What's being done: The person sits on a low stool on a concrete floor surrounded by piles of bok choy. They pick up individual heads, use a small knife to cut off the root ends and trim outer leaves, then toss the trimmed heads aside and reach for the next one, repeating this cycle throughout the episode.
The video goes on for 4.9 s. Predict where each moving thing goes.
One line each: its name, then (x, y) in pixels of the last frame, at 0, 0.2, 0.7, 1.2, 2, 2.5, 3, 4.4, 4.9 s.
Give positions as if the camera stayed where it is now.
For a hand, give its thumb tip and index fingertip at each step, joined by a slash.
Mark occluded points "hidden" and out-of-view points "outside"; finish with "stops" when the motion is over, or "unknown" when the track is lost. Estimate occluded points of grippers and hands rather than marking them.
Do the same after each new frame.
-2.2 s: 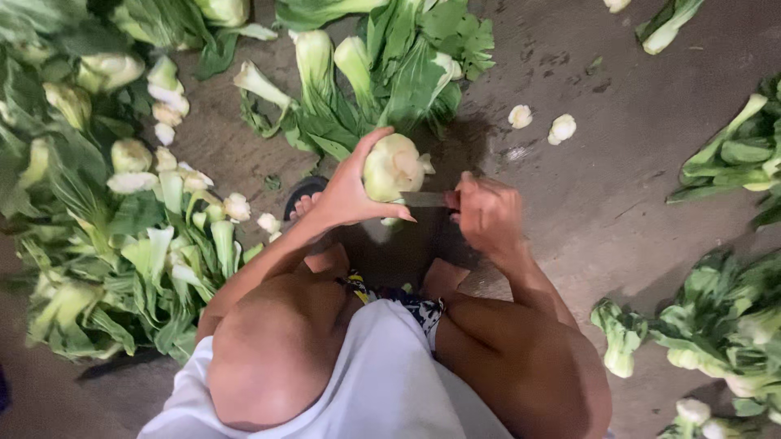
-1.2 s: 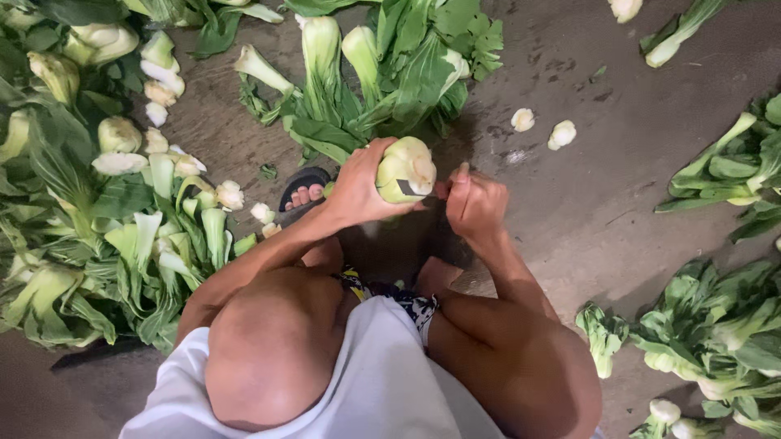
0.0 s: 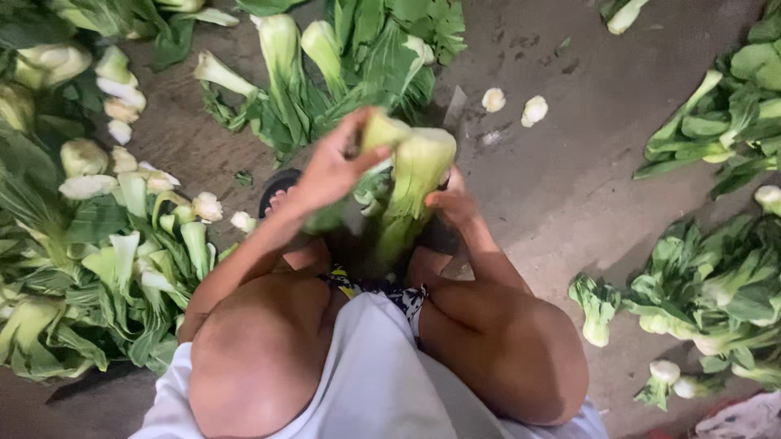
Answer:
small knife with red handle: (451, 128) (454, 129) (461, 133) hidden hidden (420, 170) (410, 174) hidden (472, 148)
large bok choy head: (412, 183) (421, 178) (412, 168) (546, 214) hidden hidden hidden hidden hidden
long pale-stemmed bok choy head: (287, 73) (287, 73) (287, 73) (287, 73) (339, 117) (385, 148) (389, 153) (389, 166) (451, 184)
left hand: (383, 148)/(380, 113) (368, 132)/(346, 90) (399, 177)/(382, 132) (279, 147)/(233, 101) (358, 142)/(333, 79) (395, 178)/(381, 118) (400, 180)/(383, 133) (385, 139)/(388, 132) (340, 164)/(314, 139)
right hand: (428, 197)/(413, 150) (427, 184)/(421, 147) (415, 192)/(430, 145) (580, 206)/(569, 196) (481, 161)/(472, 158) (442, 157)/(437, 167) (436, 158)/(427, 174) (417, 182)/(432, 152) (460, 192)/(454, 177)

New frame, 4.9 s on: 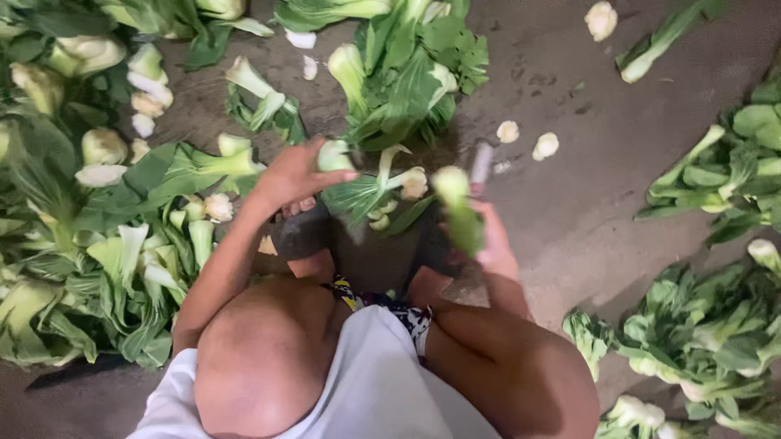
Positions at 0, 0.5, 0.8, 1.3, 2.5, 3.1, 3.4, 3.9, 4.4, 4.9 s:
small knife with red handle: (480, 174) (643, 199) (576, 187) (444, 204) (505, 158) (637, 210) (712, 239) (539, 176) (497, 150) (439, 193)
small bok choy head: (351, 80) (350, 66) (320, 71) (396, 176) (461, 189) (521, 199) hidden hidden hidden hidden
slender bok choy head: (398, 29) (398, 29) (398, 29) (398, 29) (398, 29) (398, 29) (414, 18) (400, 55) (422, 193) (396, 184)
left hand: (350, 176)/(327, 150) (374, 60)/(338, 67) (345, 72)/(327, 41) (415, 206)/(411, 163) (378, 166)/(386, 165) (329, 141)/(301, 104) (396, 45)/(377, 16) (366, 70)/(376, 66) (396, 198)/(411, 163) (410, 209)/(413, 159)
right hand: (464, 216)/(459, 201) (619, 196)/(610, 199) (556, 194)/(540, 185) (452, 199)/(459, 202) (480, 184)/(456, 173) (537, 216)/(536, 199) (689, 224)/(689, 215) (518, 182)/(510, 170) (456, 180)/(458, 157) (470, 190)/(451, 197)

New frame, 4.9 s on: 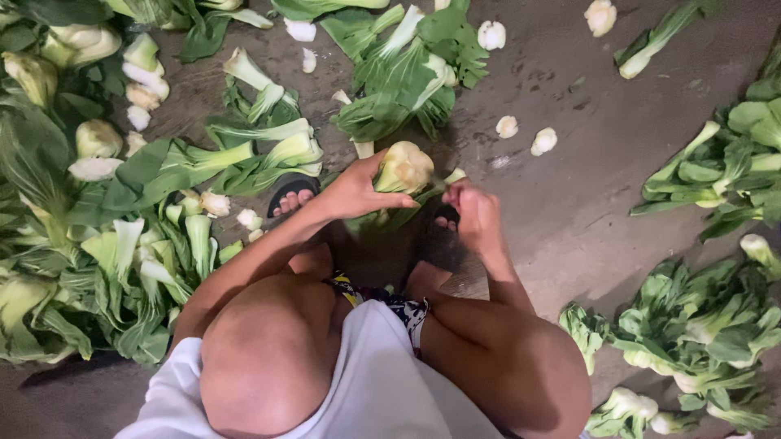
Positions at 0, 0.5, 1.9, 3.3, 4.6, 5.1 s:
small knife with red handle: (437, 189) (427, 200) (450, 183) (458, 154) (504, 202) (512, 171)
slender bok choy head: (398, 177) (403, 181) (406, 182) (416, 189) hidden hidden
leafy bok choy head: (405, 88) (405, 88) (405, 88) (405, 88) (383, 59) (375, 144)
left hand: (408, 205)/(411, 155) (406, 211)/(406, 171) (406, 211)/(408, 170) (390, 168)/(398, 168) (397, 77)/(380, 33) (368, 135)/(384, 92)
right hand: (468, 186)/(449, 193) (455, 185)/(440, 203) (426, 194)/(438, 172) (431, 182)/(426, 173) (508, 191)/(491, 184) (492, 182)/(479, 174)

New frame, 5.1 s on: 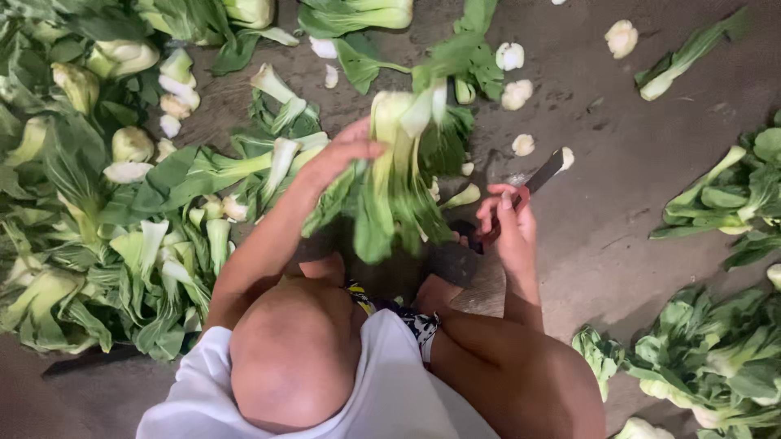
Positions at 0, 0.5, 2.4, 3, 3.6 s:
small knife with red handle: (527, 189) (457, 186) (761, 259) (571, 201) (455, 200)
leafy bok choy head: (390, 159) (402, 161) (759, 213) hidden hidden
plump bok choy head: (360, 15) (360, 15) (360, 15) (375, 13) (429, 173)
left hand: (384, 149)/(402, 106) (415, 188)/(406, 136) (370, 194)/(350, 156) (422, 45)/outside (435, 203)/(437, 167)
right hand: (507, 199)/(494, 191) (458, 207)/(466, 201) outside (555, 207)/(539, 200) (464, 206)/(469, 205)

